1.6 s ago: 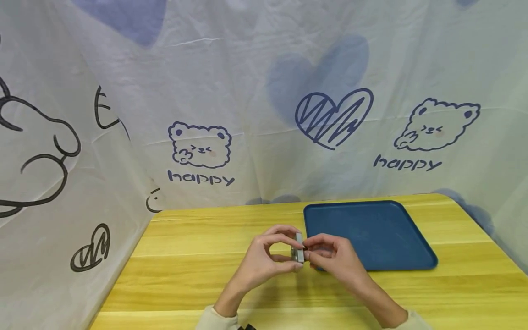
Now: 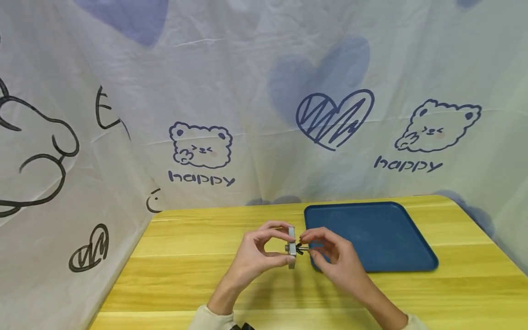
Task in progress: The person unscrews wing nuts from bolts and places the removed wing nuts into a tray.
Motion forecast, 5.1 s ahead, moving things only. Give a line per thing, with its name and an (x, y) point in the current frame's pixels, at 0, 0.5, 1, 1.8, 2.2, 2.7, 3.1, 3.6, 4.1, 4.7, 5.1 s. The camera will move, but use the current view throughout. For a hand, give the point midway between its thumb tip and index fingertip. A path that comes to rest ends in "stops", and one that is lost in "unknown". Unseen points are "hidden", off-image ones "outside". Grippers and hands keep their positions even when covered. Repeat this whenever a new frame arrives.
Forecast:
grey metal bar with bolt: (291, 247) (300, 252) (301, 252) (294, 249) (293, 248) (296, 249) (302, 254) (301, 253) (298, 251) (295, 250) (294, 250)
black wing nut: (300, 248) (309, 257) (309, 255) (303, 249) (301, 248) (305, 252) (310, 260) (309, 258) (306, 251) stops
left hand: (291, 245) (300, 254) (300, 254) (293, 245) (292, 244) (296, 249) (301, 255) (301, 255) (297, 250) (293, 246) (293, 246)
right hand: (302, 242) (301, 243) (301, 247) (298, 253) (298, 251) (303, 236) (301, 244) (302, 247) (300, 247) (298, 253) (297, 252)

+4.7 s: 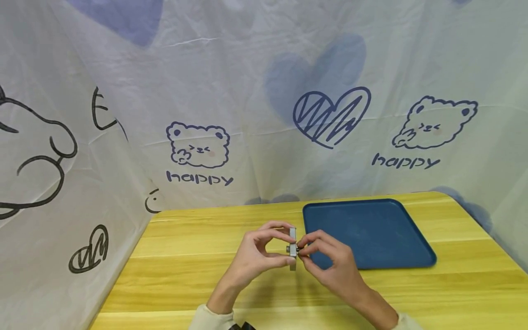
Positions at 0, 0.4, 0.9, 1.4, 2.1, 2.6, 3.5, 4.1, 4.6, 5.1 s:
black wing nut: (301, 248) (300, 249) (303, 251) (305, 256) (308, 258) (303, 251) (299, 248) (299, 248) (307, 258) (307, 258)
left hand: (291, 245) (291, 244) (294, 248) (297, 252) (299, 255) (295, 248) (289, 243) (291, 245) (299, 256) (298, 254)
right hand: (296, 252) (295, 251) (300, 236) (299, 240) (300, 247) (298, 244) (294, 252) (297, 243) (297, 246) (299, 247)

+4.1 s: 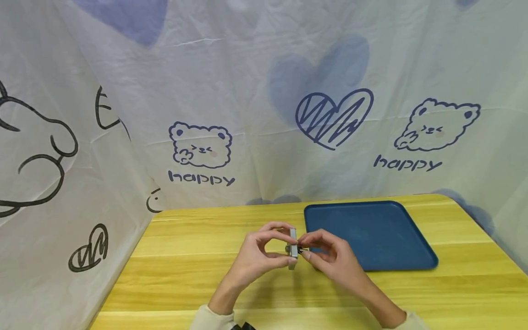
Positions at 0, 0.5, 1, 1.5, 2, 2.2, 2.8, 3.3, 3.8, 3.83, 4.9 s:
black wing nut: (301, 249) (308, 259) (309, 259) (307, 258) (305, 251) (303, 251) (302, 251) (301, 249) (306, 255) stops
left hand: (293, 246) (301, 257) (300, 255) (298, 254) (295, 249) (294, 247) (292, 248) (292, 246) (296, 252) stops

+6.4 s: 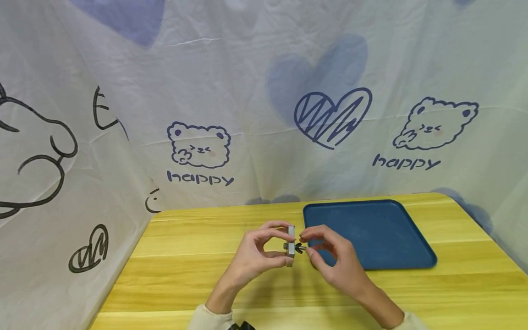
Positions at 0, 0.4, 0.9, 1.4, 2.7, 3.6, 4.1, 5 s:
grey metal bar with bolt: (290, 247) (298, 252) (299, 254) (296, 251) (289, 248) (295, 252) (297, 253) (291, 251)
black wing nut: (299, 248) (307, 257) (307, 259) (304, 253) (299, 248) (303, 257) (305, 258) (300, 251)
left hand: (290, 245) (298, 254) (298, 255) (295, 249) (289, 244) (295, 252) (297, 253) (291, 247)
right hand: (300, 239) (300, 239) (298, 248) (299, 246) (296, 253) (296, 243) (299, 247) (296, 249)

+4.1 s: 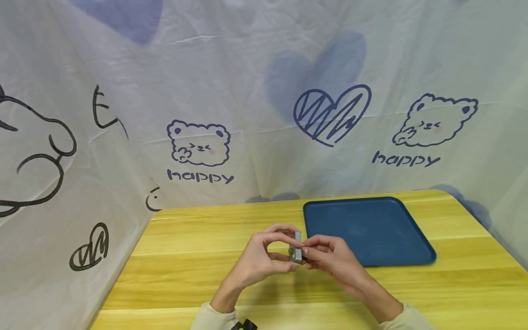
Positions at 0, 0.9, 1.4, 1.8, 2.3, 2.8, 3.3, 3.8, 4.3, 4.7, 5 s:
grey metal bar with bolt: (297, 250) (291, 248) (290, 247) (288, 245) (291, 245) (297, 250) (295, 248) (289, 246) (288, 244) (290, 245) (294, 249)
black wing nut: (304, 255) (300, 248) (299, 247) (297, 245) (302, 246) (305, 255) (302, 251) (298, 247) (298, 245) (301, 246) (302, 253)
left hand: (296, 250) (291, 244) (289, 243) (287, 241) (290, 243) (297, 251) (294, 246) (289, 241) (287, 241) (289, 244) (294, 250)
right hand: (298, 244) (296, 246) (295, 252) (293, 248) (300, 233) (298, 244) (298, 243) (295, 248) (294, 248) (301, 232) (298, 239)

